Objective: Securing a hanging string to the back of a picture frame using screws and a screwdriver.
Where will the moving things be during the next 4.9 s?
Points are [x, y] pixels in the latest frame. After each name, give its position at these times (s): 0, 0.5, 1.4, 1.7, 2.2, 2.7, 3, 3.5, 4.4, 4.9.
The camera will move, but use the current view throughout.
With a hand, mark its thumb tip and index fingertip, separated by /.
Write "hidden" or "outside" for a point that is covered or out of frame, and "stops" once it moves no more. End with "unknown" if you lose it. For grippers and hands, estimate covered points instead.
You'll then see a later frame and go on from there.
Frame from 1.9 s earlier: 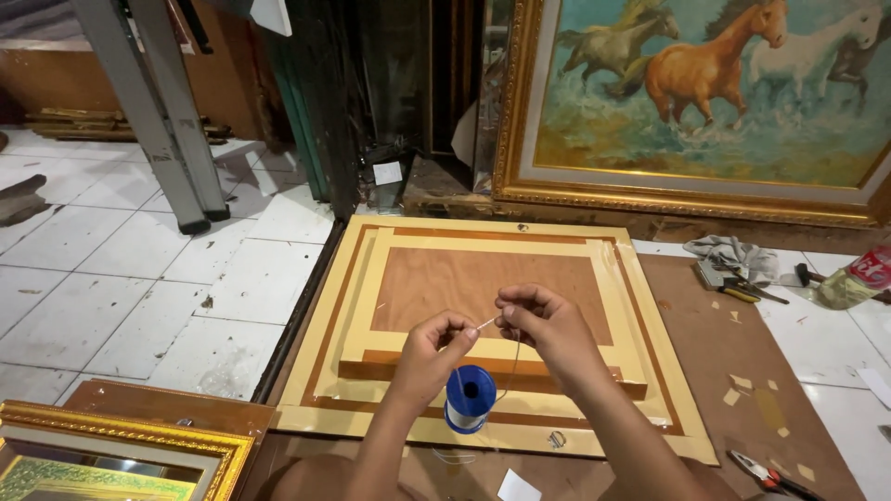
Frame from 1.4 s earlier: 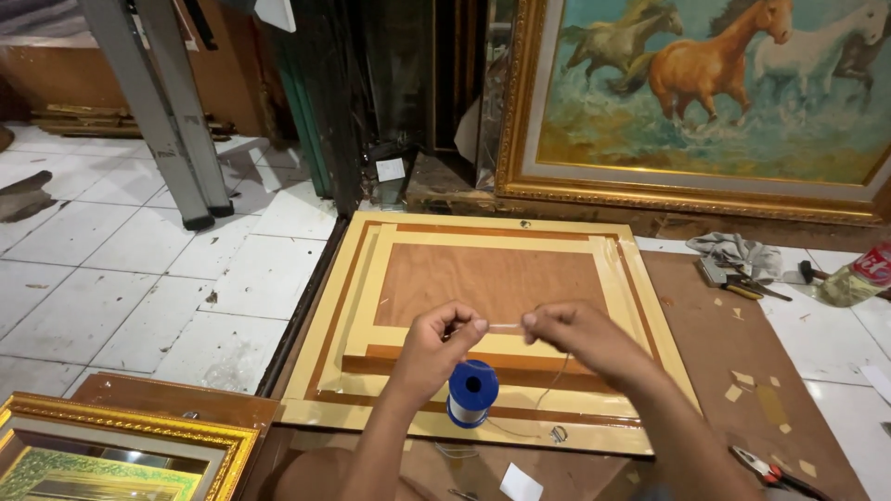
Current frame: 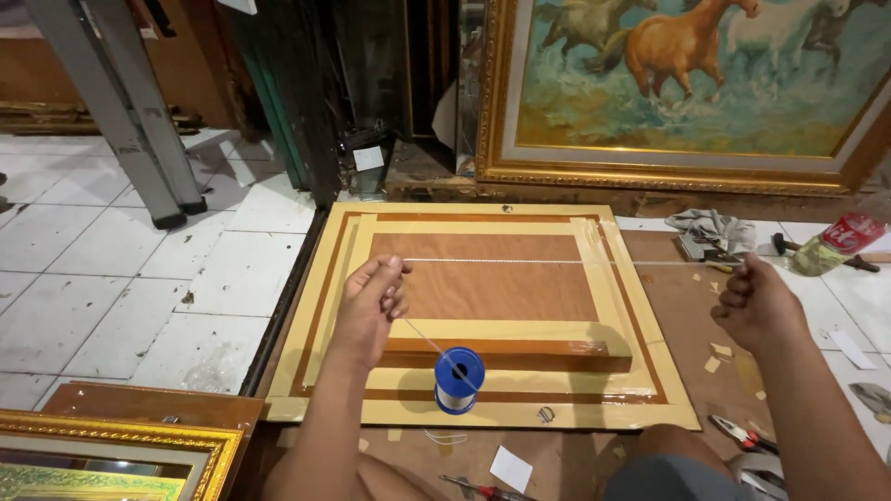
white string: [571, 262] [501, 306] [553, 217] [555, 217] [556, 158] [523, 279] [516, 316] [556, 292] [461, 192] [421, 222]
left hand: [400, 263]/[404, 273] [501, 283]/[499, 286] [388, 222]/[393, 236] [489, 235]/[497, 245] [533, 205]/[543, 220] [549, 343]/[553, 352] [551, 415]/[557, 413] [571, 323]/[570, 330] [408, 157]/[412, 167] [223, 209]/[223, 221]
right hand: [747, 255]/[750, 275] [557, 260]/[546, 255] [732, 214]/[728, 213] [681, 177]/[693, 183] outside/[651, 0] [603, 238]/[606, 236] [627, 337]/[622, 332] [557, 296]/[542, 310] [527, 237]/[512, 248] [608, 204]/[609, 220]

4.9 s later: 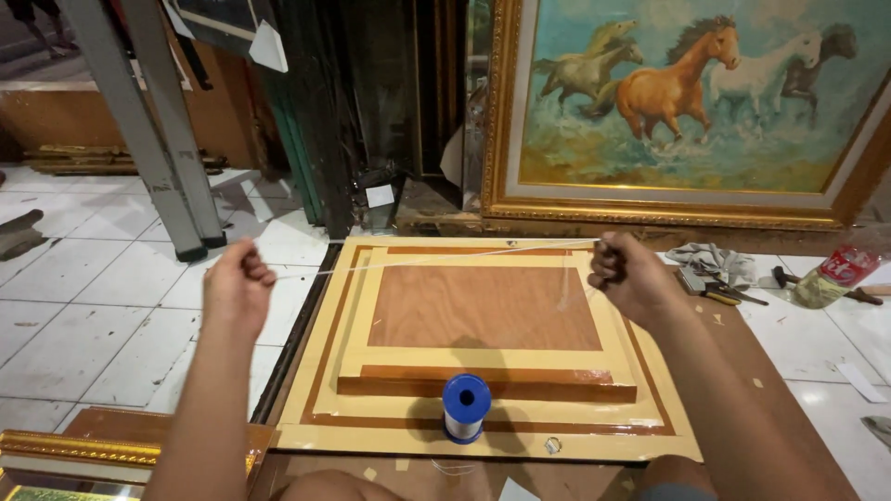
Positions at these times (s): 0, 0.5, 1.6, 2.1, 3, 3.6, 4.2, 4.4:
white string: [432, 253] [449, 293] [472, 256] [446, 272] [492, 273] [556, 315] [556, 334] [578, 341]
left hand: [254, 241]/[254, 252] [226, 306]/[227, 314] [374, 233]/[376, 252] [310, 277]/[317, 294] [479, 274]/[479, 273] [517, 318]/[514, 320] [557, 315]/[562, 306] [578, 331]/[576, 335]
right hand: [604, 237]/[605, 252] [623, 235]/[628, 245] [571, 261]/[576, 272] [578, 260]/[574, 270] [510, 270]/[509, 280] [599, 306]/[598, 323] [570, 329]/[575, 341] [573, 333]/[576, 346]

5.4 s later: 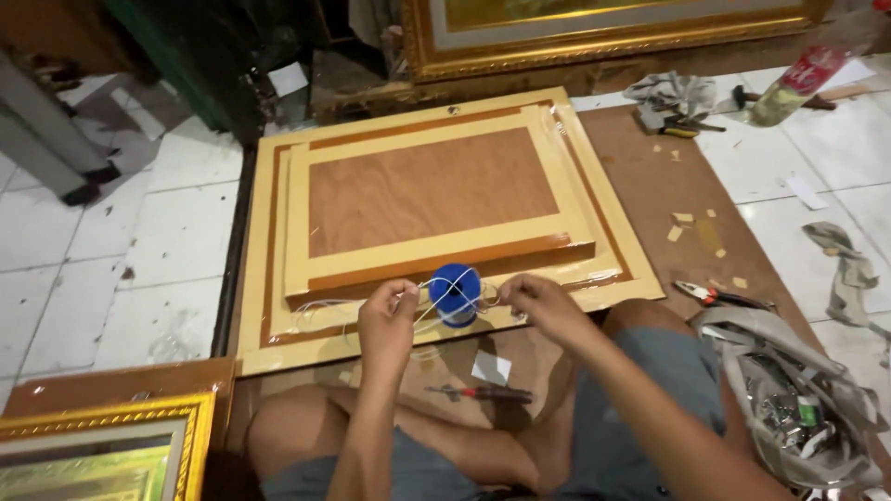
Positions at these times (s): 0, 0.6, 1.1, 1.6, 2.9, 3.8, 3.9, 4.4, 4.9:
white string: [448, 289] [398, 323] [388, 316] [441, 245] [378, 315] [511, 296] [516, 298] [528, 306] [497, 298]
black-handled scissors: hidden hidden hidden hidden hidden hidden hidden [821, 489] outside
small metal blade: hidden hidden hidden [482, 248] [535, 247] hidden hidden hidden hidden
left hand: [414, 292]/[419, 287] [410, 349]/[412, 347] [411, 318]/[416, 313] [442, 238]/[441, 230] [506, 230]/[507, 229] [636, 296]/[635, 297] [639, 303]/[641, 305] [649, 306]/[649, 305] [608, 272]/[605, 272]
right hand: [505, 294]/[500, 297] [467, 373]/[471, 377] [454, 396]/[465, 387] [491, 270]/[493, 255] [540, 253]/[541, 255] [823, 491]/outside [803, 481]/[831, 491] [793, 479]/outside outside

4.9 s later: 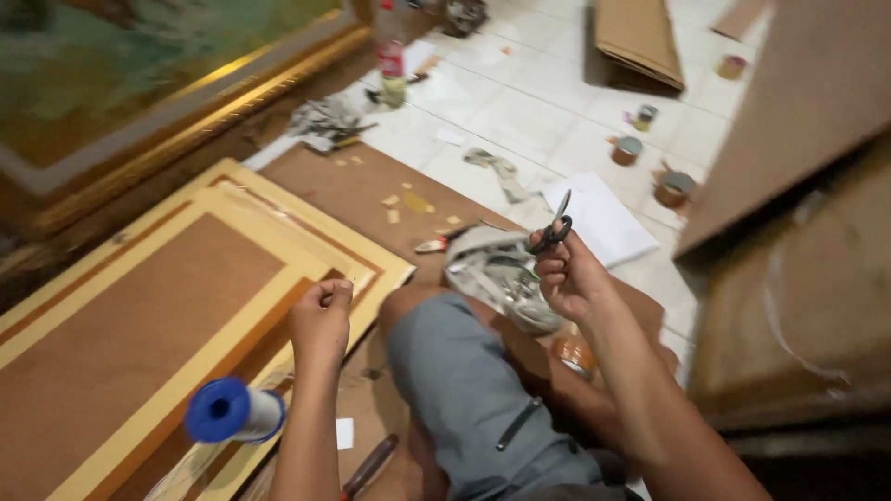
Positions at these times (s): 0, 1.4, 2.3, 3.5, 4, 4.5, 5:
white string: [271, 383] [91, 493] [89, 439] [124, 447] [108, 439] [92, 442] [55, 461]
black-handled scissors: [555, 227] outside outside [139, 353] [133, 385] stops
left hand: [347, 287]/[348, 287] [37, 425]/[58, 417] [18, 392]/[49, 397] [56, 410]/[59, 403] [43, 406]/[49, 396] [20, 403]/[29, 390] outside
right hand: [553, 219]/[541, 235] [153, 436]/[185, 477] [114, 390]/[179, 415] [225, 330]/[238, 311] [165, 326]/[174, 319] [38, 409]/[40, 378] [27, 338]/[28, 330]

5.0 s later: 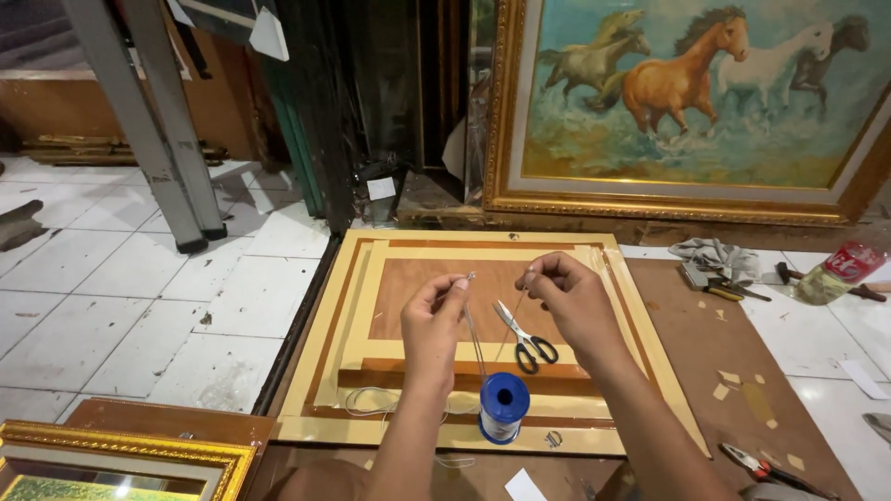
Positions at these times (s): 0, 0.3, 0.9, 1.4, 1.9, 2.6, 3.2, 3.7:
white string: [476, 341] [476, 329] [479, 312] [493, 292] [527, 274] [483, 285] [489, 280] [539, 149]
left hand: [466, 284]/[468, 278] [444, 258]/[449, 250] [459, 240]/[466, 235] [497, 241]/[483, 231] [426, 231]/[420, 227] [490, 207]/[495, 204] [503, 235]/[506, 233] [443, 193]/[450, 210]
right hand: [526, 278]/[524, 273] [530, 269]/[532, 251] [535, 244]/[536, 234] [493, 261]/[499, 248] [540, 198]/[551, 191] [481, 191]/[493, 186] [506, 180]/[512, 155] [734, 72]/[717, 65]

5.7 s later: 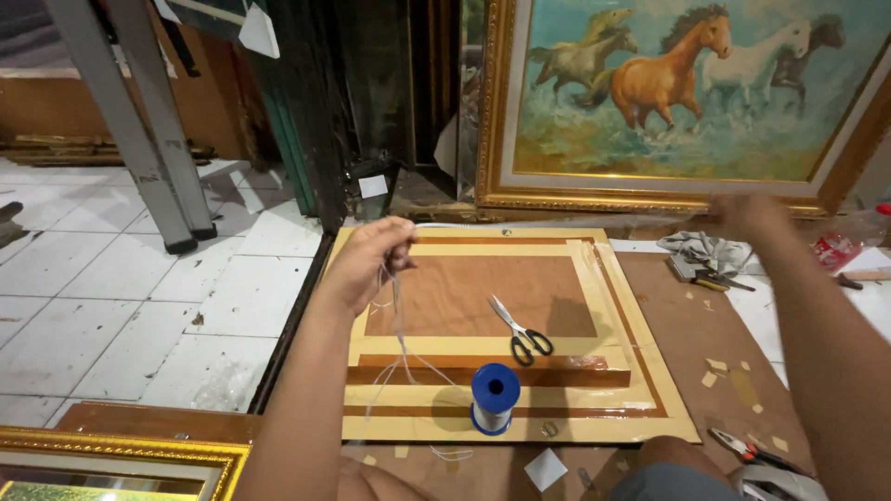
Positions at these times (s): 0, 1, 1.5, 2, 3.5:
white string: [439, 227] [522, 128] [464, 228] [459, 311] [455, 316]
left hand: [414, 229]/[417, 239] [423, 182]/[430, 193] [405, 230]/[403, 240] [491, 236]/[487, 247] [478, 254]/[480, 263]
right hand: [724, 213]/[728, 215] [708, 31]/[715, 70] [715, 217]/[716, 220] [496, 214]/[496, 248] [496, 229]/[486, 259]

